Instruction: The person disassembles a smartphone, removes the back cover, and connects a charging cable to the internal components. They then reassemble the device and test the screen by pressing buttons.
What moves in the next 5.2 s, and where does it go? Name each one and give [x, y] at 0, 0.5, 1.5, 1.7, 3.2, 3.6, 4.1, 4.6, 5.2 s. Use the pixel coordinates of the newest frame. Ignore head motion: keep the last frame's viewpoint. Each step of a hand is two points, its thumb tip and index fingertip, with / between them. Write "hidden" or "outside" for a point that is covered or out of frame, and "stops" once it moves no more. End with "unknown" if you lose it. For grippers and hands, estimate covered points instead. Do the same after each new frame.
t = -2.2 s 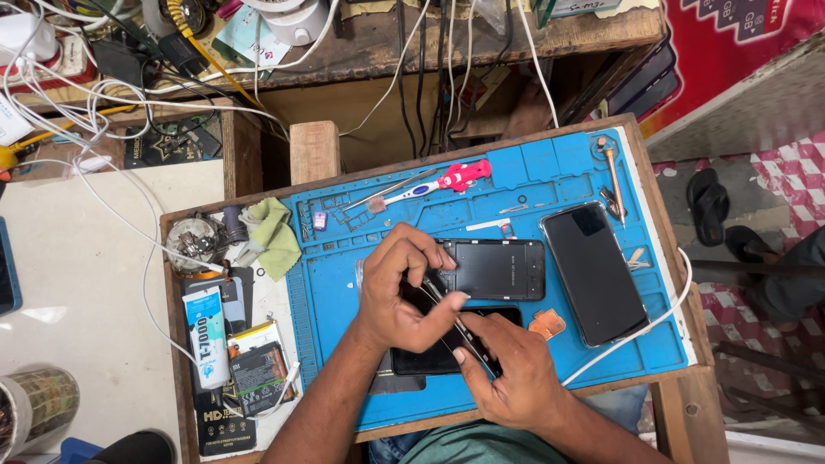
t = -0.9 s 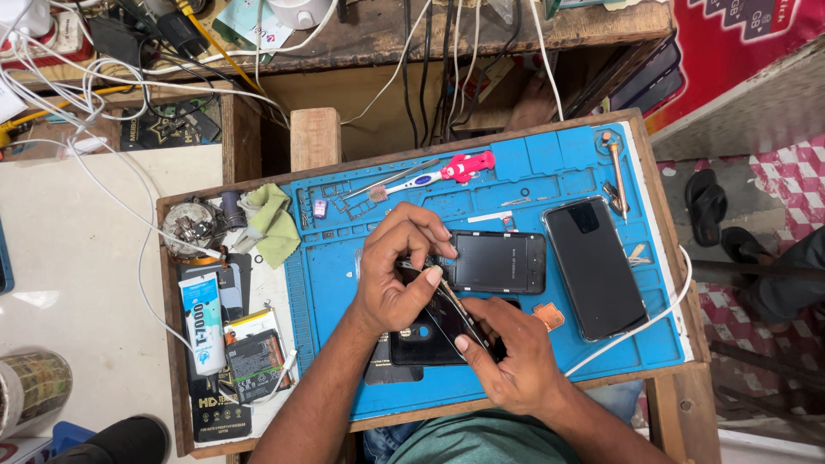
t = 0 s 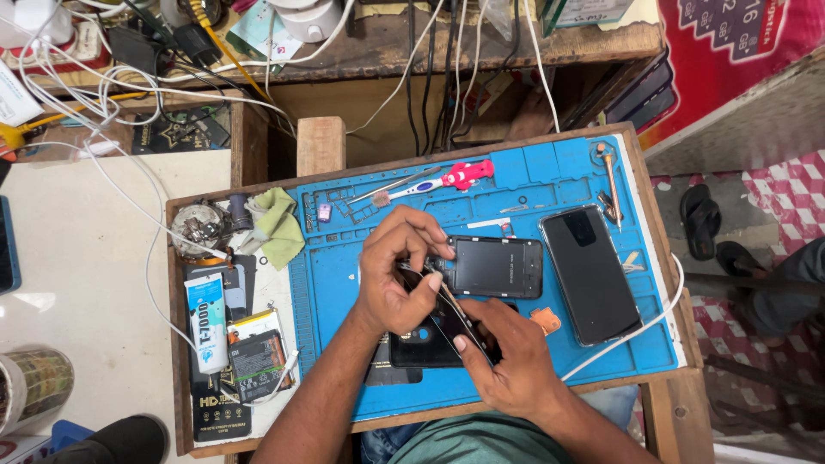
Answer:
black Mi smartphone: [451, 313] [450, 312] [465, 308] [467, 308] [465, 301] [458, 286] stops
white-bordered glass screen protector: [449, 314] [449, 312] [465, 308] [467, 308] [465, 301] [458, 286] stops
white charging cable: [641, 331] [623, 338] [613, 338] [615, 339] [609, 341] [597, 335] [557, 341] stops
left hand: [438, 275]/[413, 271] [459, 289]/[422, 273] [472, 284]/[446, 246] [469, 289]/[448, 251] [410, 233]/[451, 212] [389, 222]/[488, 229] [396, 216]/[491, 236] [402, 220]/[487, 237] [404, 225]/[486, 244]
right hand: [459, 338]/[458, 307] [469, 335]/[471, 304] [492, 318]/[486, 297] [498, 316]/[492, 297] [496, 316]/[483, 293] [484, 308]/[475, 279] [514, 242]/[516, 218] [494, 221]/[487, 211] [485, 220]/[490, 220]

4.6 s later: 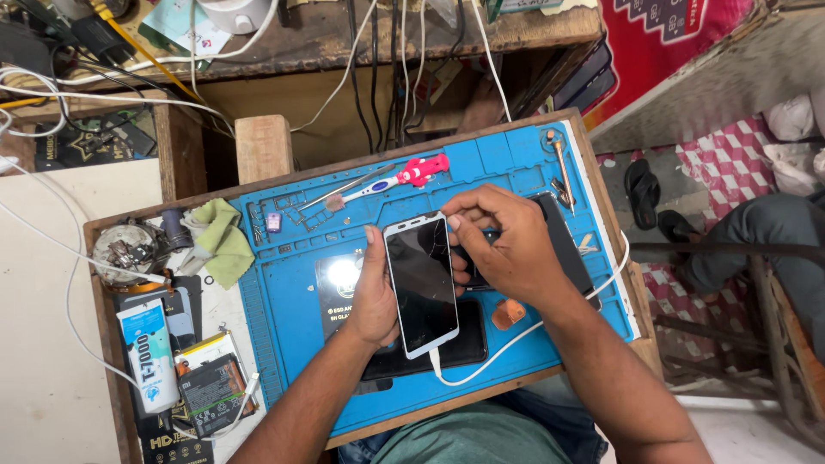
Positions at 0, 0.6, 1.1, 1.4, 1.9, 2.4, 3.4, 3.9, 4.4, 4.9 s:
black Mi smartphone: [421, 285] [424, 287] [441, 280] [492, 247] [633, 178] [669, 164] [709, 174] [714, 173] [724, 201] [732, 214]
white-bordered glass screen protector: [421, 285] [425, 286] [443, 281] [496, 248] [638, 180] [672, 164] [716, 173] [721, 179] [726, 222] [723, 244]
white charging cable: [531, 329] [532, 327] [543, 327] [561, 323] [631, 277] [633, 241] hidden hidden hidden hidden
left hand: [364, 228]/[451, 237] [367, 233]/[451, 244] [386, 225]/[468, 233] [447, 178]/[526, 196] [594, 93]/[681, 119] [655, 100]/[709, 113] [716, 155]/[705, 173] [731, 179]/[720, 167] [743, 221]/[733, 192] [750, 243]/[742, 208]
right hand: [457, 222]/[449, 212] [449, 221]/[453, 220] [469, 216]/[485, 217] [541, 179]/[554, 176] [712, 102]/[723, 91] [746, 96]/[752, 92] [745, 175]/[750, 170] [743, 195]/[753, 183] [752, 223]/[759, 215] [751, 244]/[754, 237]

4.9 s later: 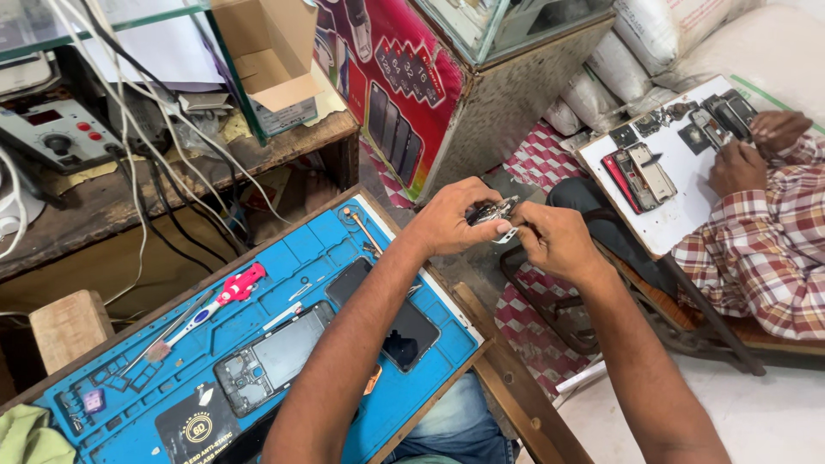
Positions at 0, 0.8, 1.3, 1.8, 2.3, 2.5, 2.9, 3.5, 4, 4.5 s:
black Mi smartphone: [490, 211] [496, 212] [490, 194] [483, 184] [453, 168] [405, 163] [364, 184] [205, 245] outside [184, 456]
white-bordered glass screen protector: [501, 235] [500, 244] [495, 240] [488, 244] [493, 257] [496, 254] [521, 262] [511, 232] [453, 201] [445, 181]
white charging cable: hidden hidden hidden hidden hidden [425, 230] [432, 253] [353, 292] [336, 428] [345, 401]
left hand: [506, 230]/[499, 202] [513, 231]/[506, 204] [508, 206]/[503, 190] [504, 193]/[501, 180] [450, 149]/[468, 149] [350, 132]/[419, 124] [269, 157]/[370, 130] [35, 272]/[183, 183] outside/[143, 392] outside/[180, 389]
right hand: [519, 226]/[516, 220] [522, 240]/[524, 232] [523, 244]/[519, 239] [523, 251]/[519, 248] [538, 266]/[536, 266] [537, 274]/[542, 275] [543, 284]/[551, 287] [536, 250]/[542, 251] [489, 220]/[492, 208] [477, 206]/[485, 183]

